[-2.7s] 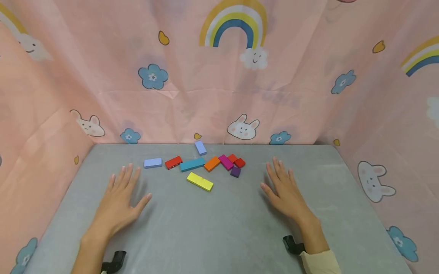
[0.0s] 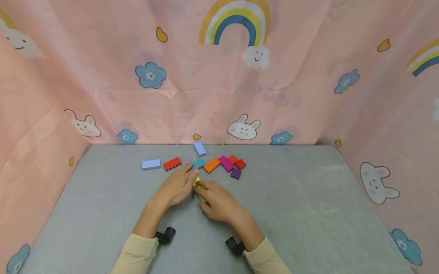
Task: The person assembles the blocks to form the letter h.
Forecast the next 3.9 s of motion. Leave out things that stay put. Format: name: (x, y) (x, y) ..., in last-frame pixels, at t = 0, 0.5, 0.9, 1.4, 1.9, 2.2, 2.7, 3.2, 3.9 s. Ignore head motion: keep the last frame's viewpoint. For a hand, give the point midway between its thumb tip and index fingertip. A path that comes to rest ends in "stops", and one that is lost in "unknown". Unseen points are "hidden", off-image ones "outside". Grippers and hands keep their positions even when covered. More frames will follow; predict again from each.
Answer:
long teal blue block: (195, 165) (196, 165) (194, 167) (191, 177) (184, 187) (183, 189) (180, 208) (181, 239) (183, 263)
left hand: (205, 169) (203, 170) (202, 171) (201, 175) (197, 189) (194, 190) (191, 206) (194, 236) (197, 260)

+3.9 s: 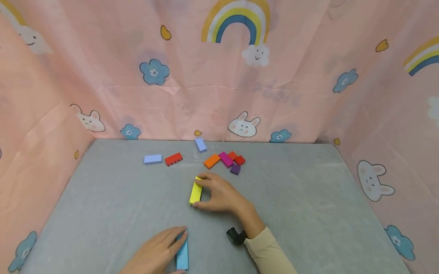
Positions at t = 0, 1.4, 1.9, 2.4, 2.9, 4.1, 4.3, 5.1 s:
long yellow block: (196, 192) (183, 211) stops
left hand: (197, 250) (193, 256) (193, 257) (193, 256) (194, 253) (193, 231) stops
right hand: (201, 192) (187, 212) (186, 212) (186, 213) (186, 212) (204, 188) (205, 186) (214, 162)

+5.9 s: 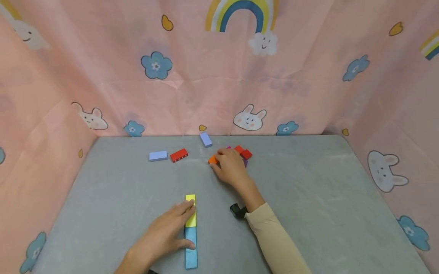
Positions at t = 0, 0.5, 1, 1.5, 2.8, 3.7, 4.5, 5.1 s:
orange rectangular block: (215, 159) (213, 161) (213, 161) (211, 163) (192, 180) (190, 185) stops
right hand: (219, 160) (219, 160) (218, 161) (215, 163) (195, 181) (194, 186) stops

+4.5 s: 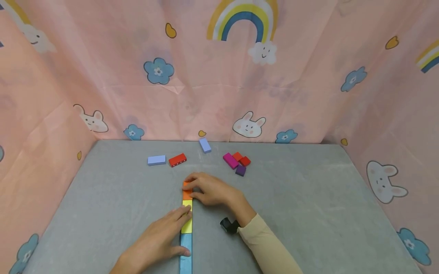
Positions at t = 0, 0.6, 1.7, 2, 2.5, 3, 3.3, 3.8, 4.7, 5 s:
red rectangular block: (178, 160) (178, 160) (178, 160) (178, 160) (176, 160) (175, 161) (176, 162) (178, 163) (188, 169) (189, 171)
right hand: (192, 192) (193, 191) (188, 174) (186, 169) (183, 161) (180, 162) (180, 164) (182, 163) (192, 169) (193, 172)

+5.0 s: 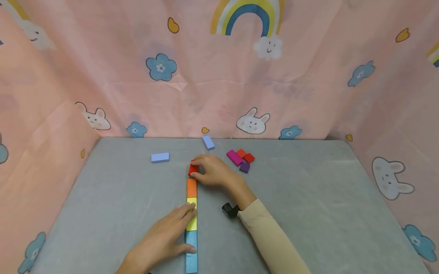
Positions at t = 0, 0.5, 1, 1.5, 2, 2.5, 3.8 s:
right hand: (197, 169) (195, 170) (196, 171) (196, 172) (198, 171) (198, 171) (168, 160)

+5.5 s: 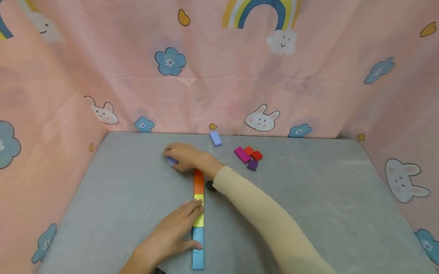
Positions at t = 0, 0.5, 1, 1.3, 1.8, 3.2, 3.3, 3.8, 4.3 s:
lavender blue block: (171, 160) (175, 161) (205, 178) (221, 194) (231, 209) (242, 239) (243, 240) (245, 246) (246, 250)
right hand: (174, 160) (180, 163) (209, 179) (224, 194) (234, 209) (243, 238) (244, 239) (245, 245) (248, 249)

